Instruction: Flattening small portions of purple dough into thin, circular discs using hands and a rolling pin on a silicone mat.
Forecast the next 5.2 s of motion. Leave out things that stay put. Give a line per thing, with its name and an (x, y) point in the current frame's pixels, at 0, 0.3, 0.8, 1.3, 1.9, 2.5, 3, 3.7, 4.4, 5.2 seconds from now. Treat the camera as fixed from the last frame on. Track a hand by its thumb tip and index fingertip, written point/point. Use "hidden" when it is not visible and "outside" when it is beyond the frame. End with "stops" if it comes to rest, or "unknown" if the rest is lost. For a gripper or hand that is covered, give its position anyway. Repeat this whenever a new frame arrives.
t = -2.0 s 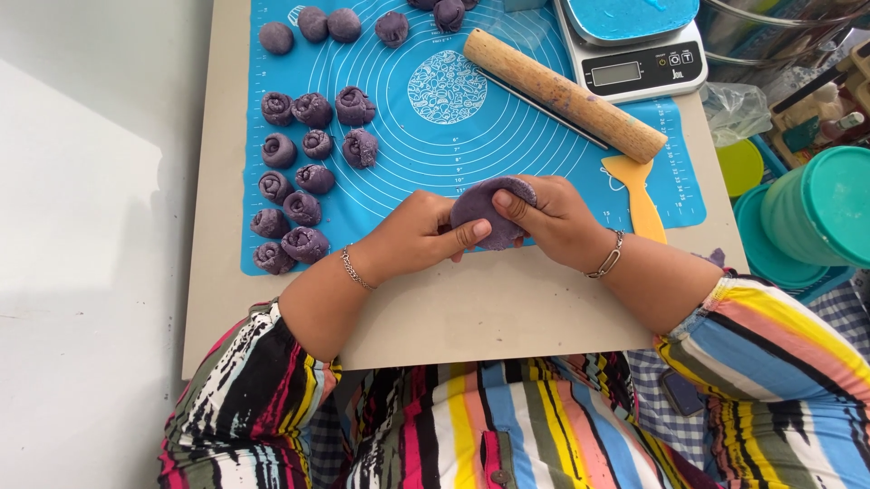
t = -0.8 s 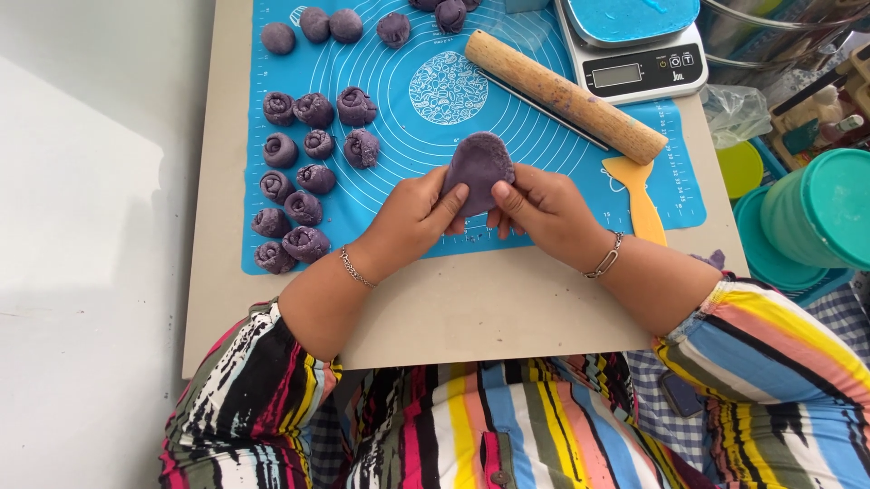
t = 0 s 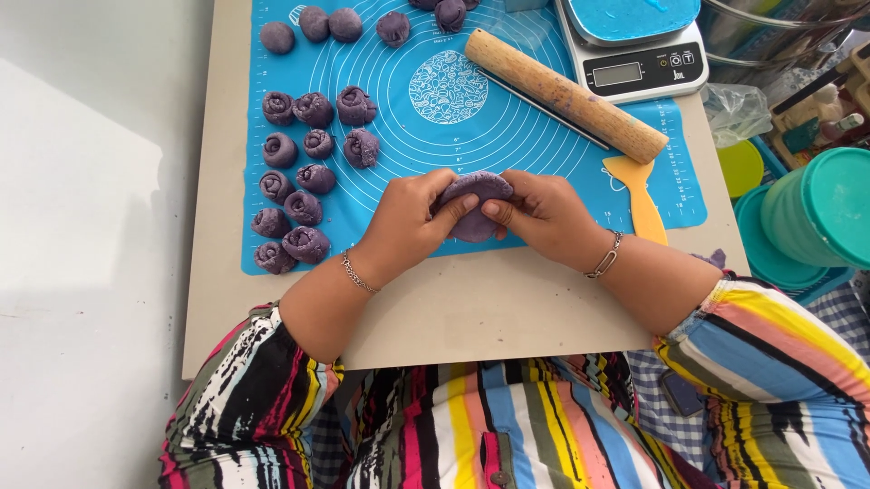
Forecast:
flattened purple dough disc: (474, 206) (480, 206) (487, 220) (488, 223) (490, 214) (491, 218) (482, 219) (495, 209) (498, 203) (492, 209)
left hand: (471, 194)/(464, 204) (482, 198)/(469, 223) (488, 217)/(476, 237) (493, 229)/(477, 246) (489, 217)/(471, 233) (489, 210)/(465, 236) (478, 188)/(459, 227) (487, 209)/(476, 229) (496, 227)/(487, 246) (490, 218)/(474, 236)
right hand: (488, 199)/(494, 209) (496, 195)/(503, 210) (494, 198)/(493, 208) (490, 200)/(496, 215) (496, 186)/(493, 195) (498, 185)/(497, 214) (489, 192)/(485, 210) (504, 174)/(493, 194) (520, 164)/(498, 179) (503, 180)/(505, 199)

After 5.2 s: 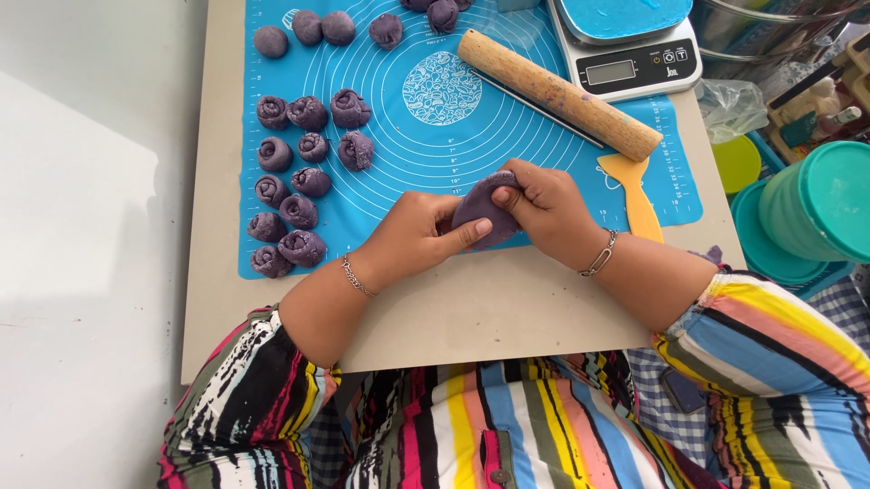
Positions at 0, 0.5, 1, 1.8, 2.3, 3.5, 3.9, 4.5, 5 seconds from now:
left hand: (484, 218)/(468, 237) (484, 221)/(466, 245) (469, 204)/(468, 214) (467, 194)/(465, 218) (471, 196)/(460, 224) (481, 207)/(466, 231) (484, 212)/(469, 240) (479, 204)/(466, 231) (482, 216)/(467, 229)
right hand: (497, 180)/(499, 199) (492, 179)/(488, 193) (493, 181)/(483, 183) (484, 194)/(479, 192) (489, 192)/(486, 203) (501, 176)/(503, 206) (504, 177)/(489, 192) (489, 192)/(490, 194) (492, 186)/(484, 196)

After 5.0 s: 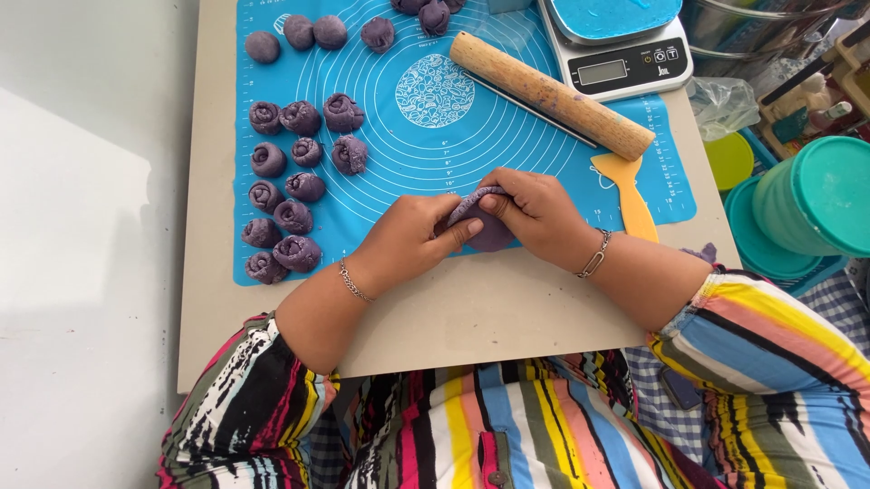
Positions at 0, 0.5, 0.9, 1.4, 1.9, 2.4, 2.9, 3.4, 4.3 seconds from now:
flattened purple dough disc: (484, 219) (481, 224) (469, 196) (473, 210) (474, 210) (474, 206) (471, 208) (473, 213) (476, 205)
left hand: (477, 218)/(462, 232) (470, 201)/(461, 237) (446, 176)/(456, 199) (455, 189)/(459, 191) (455, 181)/(460, 198) (477, 215)/(460, 233) (471, 214)/(461, 227) (467, 196)/(453, 229) (468, 193)/(458, 221)

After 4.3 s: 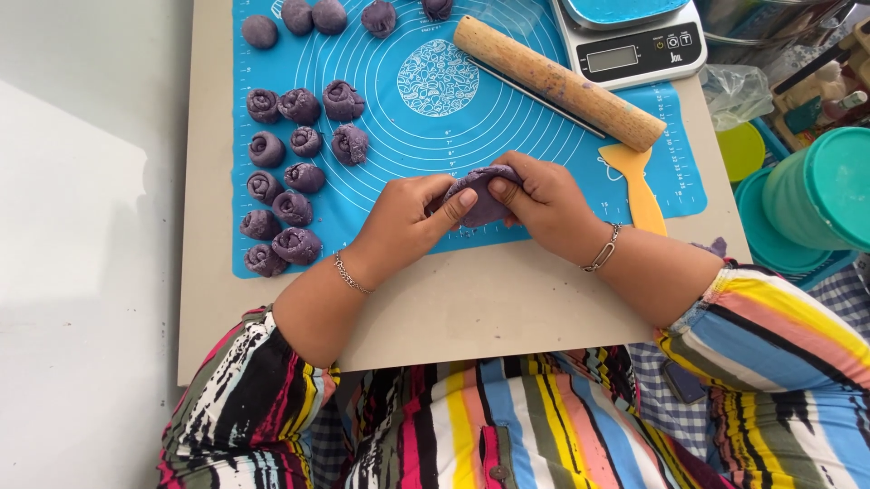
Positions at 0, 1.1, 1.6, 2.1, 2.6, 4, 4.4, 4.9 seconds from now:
flattened purple dough disc: (480, 197) (481, 206) (473, 203) (475, 211) (479, 211) (467, 195) (476, 179) (473, 188)
left hand: (472, 186)/(462, 214) (482, 210)/(467, 222) (476, 200)/(457, 229) (477, 199)/(454, 230) (482, 200)/(452, 233) (445, 163)/(444, 208) (459, 174)/(457, 185) (454, 181)/(452, 201)
right hand: (496, 177)/(489, 187) (483, 192)/(485, 197) (484, 187)/(473, 178) (483, 191)/(484, 211) (492, 181)/(486, 203) (477, 194)/(476, 203) (493, 177)/(495, 175) (492, 173)/(489, 161)

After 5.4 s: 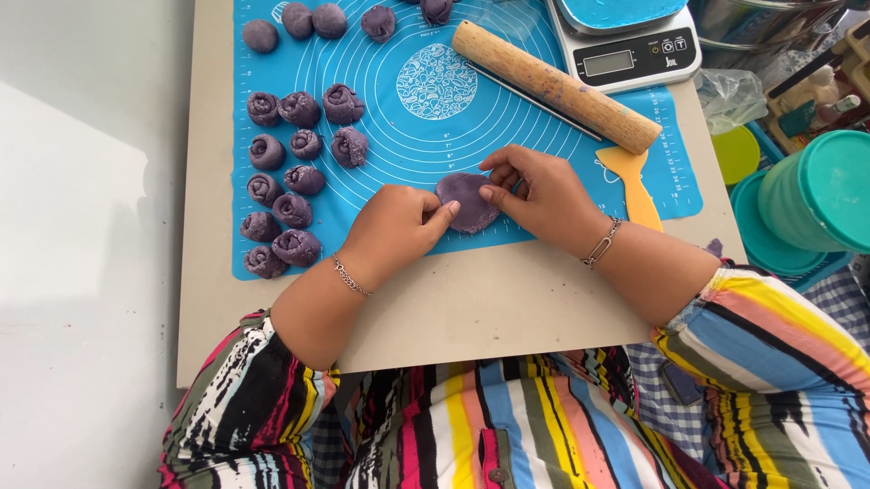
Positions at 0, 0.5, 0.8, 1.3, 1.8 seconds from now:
left hand: (452, 200)/(438, 230) (438, 186)/(430, 179) (453, 196)/(454, 166) (465, 225)/(457, 177) (455, 205)/(453, 205)
right hand: (486, 186)/(484, 166) (481, 186)/(480, 157) (456, 246)/(460, 166) (470, 213)/(461, 175) (473, 221)/(458, 186)

